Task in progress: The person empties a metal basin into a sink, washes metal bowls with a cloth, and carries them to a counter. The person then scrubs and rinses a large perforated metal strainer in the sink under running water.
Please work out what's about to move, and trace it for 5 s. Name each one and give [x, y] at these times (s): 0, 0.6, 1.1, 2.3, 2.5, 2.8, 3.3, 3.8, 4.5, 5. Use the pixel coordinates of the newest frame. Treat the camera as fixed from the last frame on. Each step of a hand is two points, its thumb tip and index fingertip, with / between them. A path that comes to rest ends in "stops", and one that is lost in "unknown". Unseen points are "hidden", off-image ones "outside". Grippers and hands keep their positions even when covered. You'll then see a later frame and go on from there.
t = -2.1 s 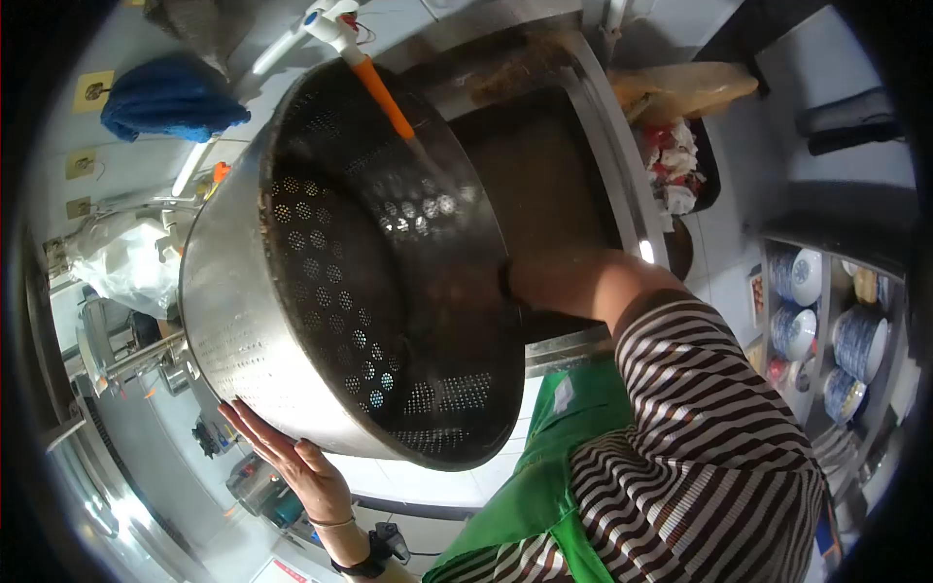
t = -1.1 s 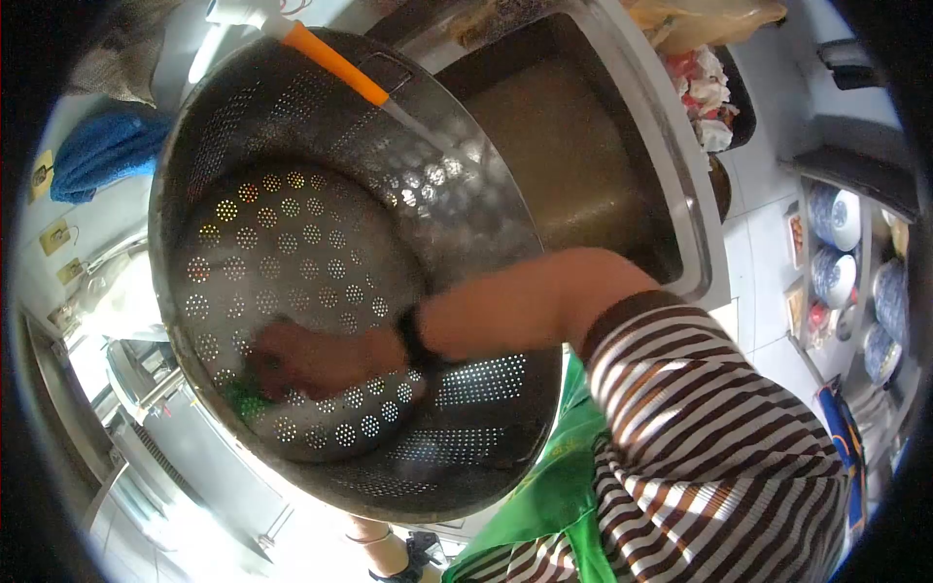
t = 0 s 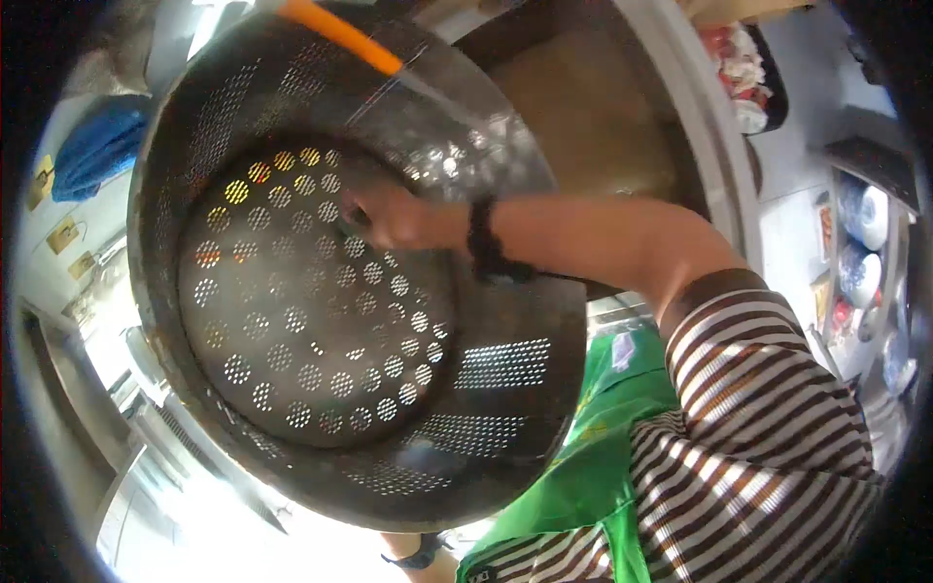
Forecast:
large perforated metal strainer: hidden hidden hidden [321, 296] [330, 294] [332, 296] [320, 338] [307, 358] [296, 345] [286, 342]
green scouring pad: [350, 222] [440, 339] [437, 204] [481, 134] [494, 114] [535, 245] hidden hidden hidden hidden
right hand: [356, 225]/[350, 217] [451, 350]/[448, 351] [439, 243]/[421, 235] [537, 285]/[518, 273] [517, 182]/[495, 167] [541, 236]/[520, 230] [554, 241]/[538, 242] [573, 218]/[554, 213] [574, 135]/[570, 127] [485, 201]/[472, 184]

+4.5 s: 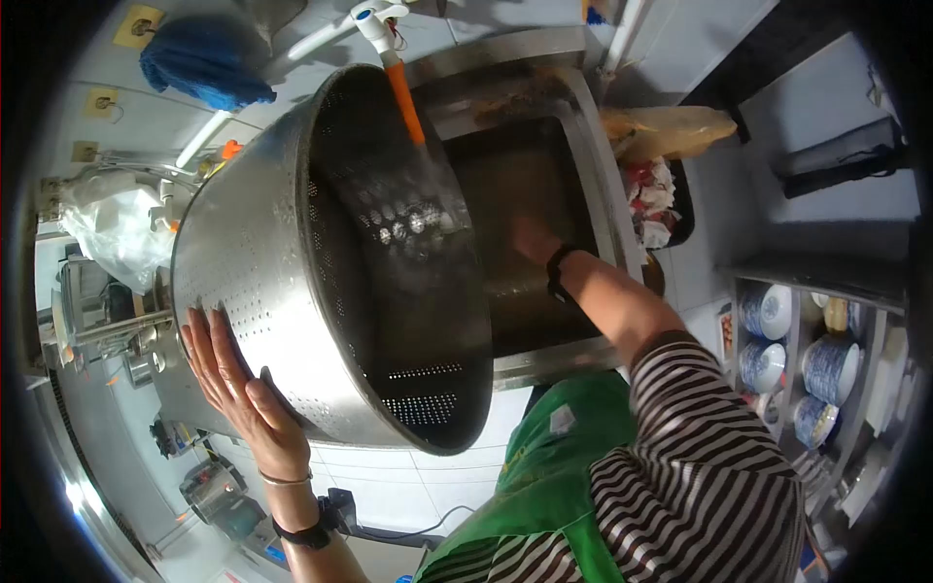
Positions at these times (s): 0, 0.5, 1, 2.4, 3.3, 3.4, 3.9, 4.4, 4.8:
green scouring pad: hidden hidden [416, 240] [460, 270] [513, 283] [503, 271] [427, 244] [506, 268] [450, 259]
left hand: [254, 377]/[212, 310] [252, 378]/[211, 310] [248, 385]/[214, 313] [211, 309]/[205, 250] [206, 296]/[208, 239] [203, 274]/[206, 221] [205, 178]/[212, 153] [203, 179]/[201, 156] [209, 186]/[202, 161]
right hand: [510, 235]/[508, 229] [445, 255]/[437, 242] [387, 37]/[400, 30] [458, 236]/[450, 234] [512, 264]/[500, 249] [498, 262]/[476, 233] [456, 261]/[438, 243] [509, 253]/[503, 242] [463, 246]/[455, 234]

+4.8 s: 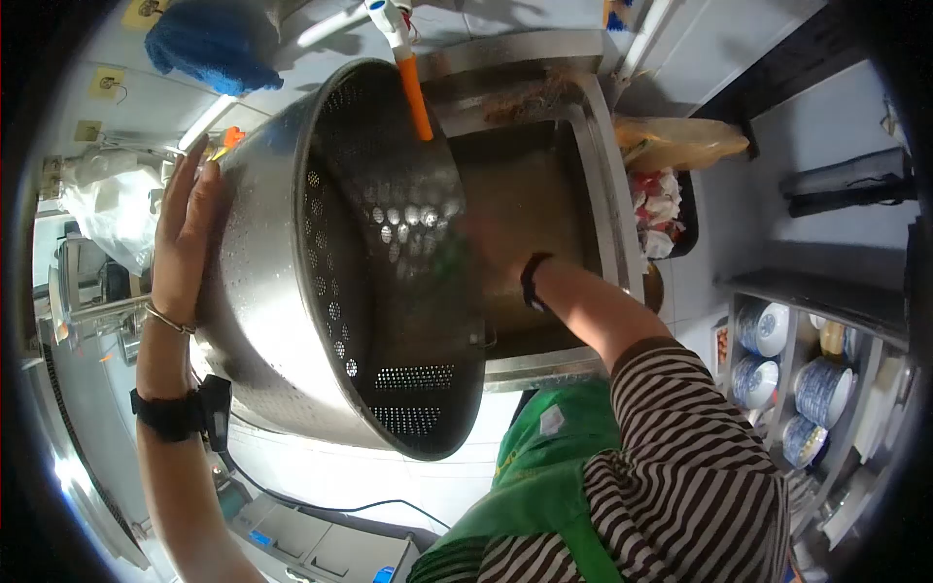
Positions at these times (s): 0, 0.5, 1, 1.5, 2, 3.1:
large perforated metal strainer: [338, 265] [310, 278] [333, 249] [344, 237] [354, 246] [330, 249]
green scouring pad: [450, 258] [491, 254] [395, 250] [424, 266] [447, 223] [463, 167]
left hand: [208, 176]/[202, 148] [254, 429]/[171, 381] [403, 456]/[343, 440] [271, 336]/[247, 248] [240, 259]/[248, 190] [371, 451]/[315, 421]
right hand: [464, 245]/[456, 232] [494, 255]/[488, 248] [402, 266]/[389, 255] [440, 265]/[425, 249] [471, 224]/[459, 215] [497, 190]/[494, 173]

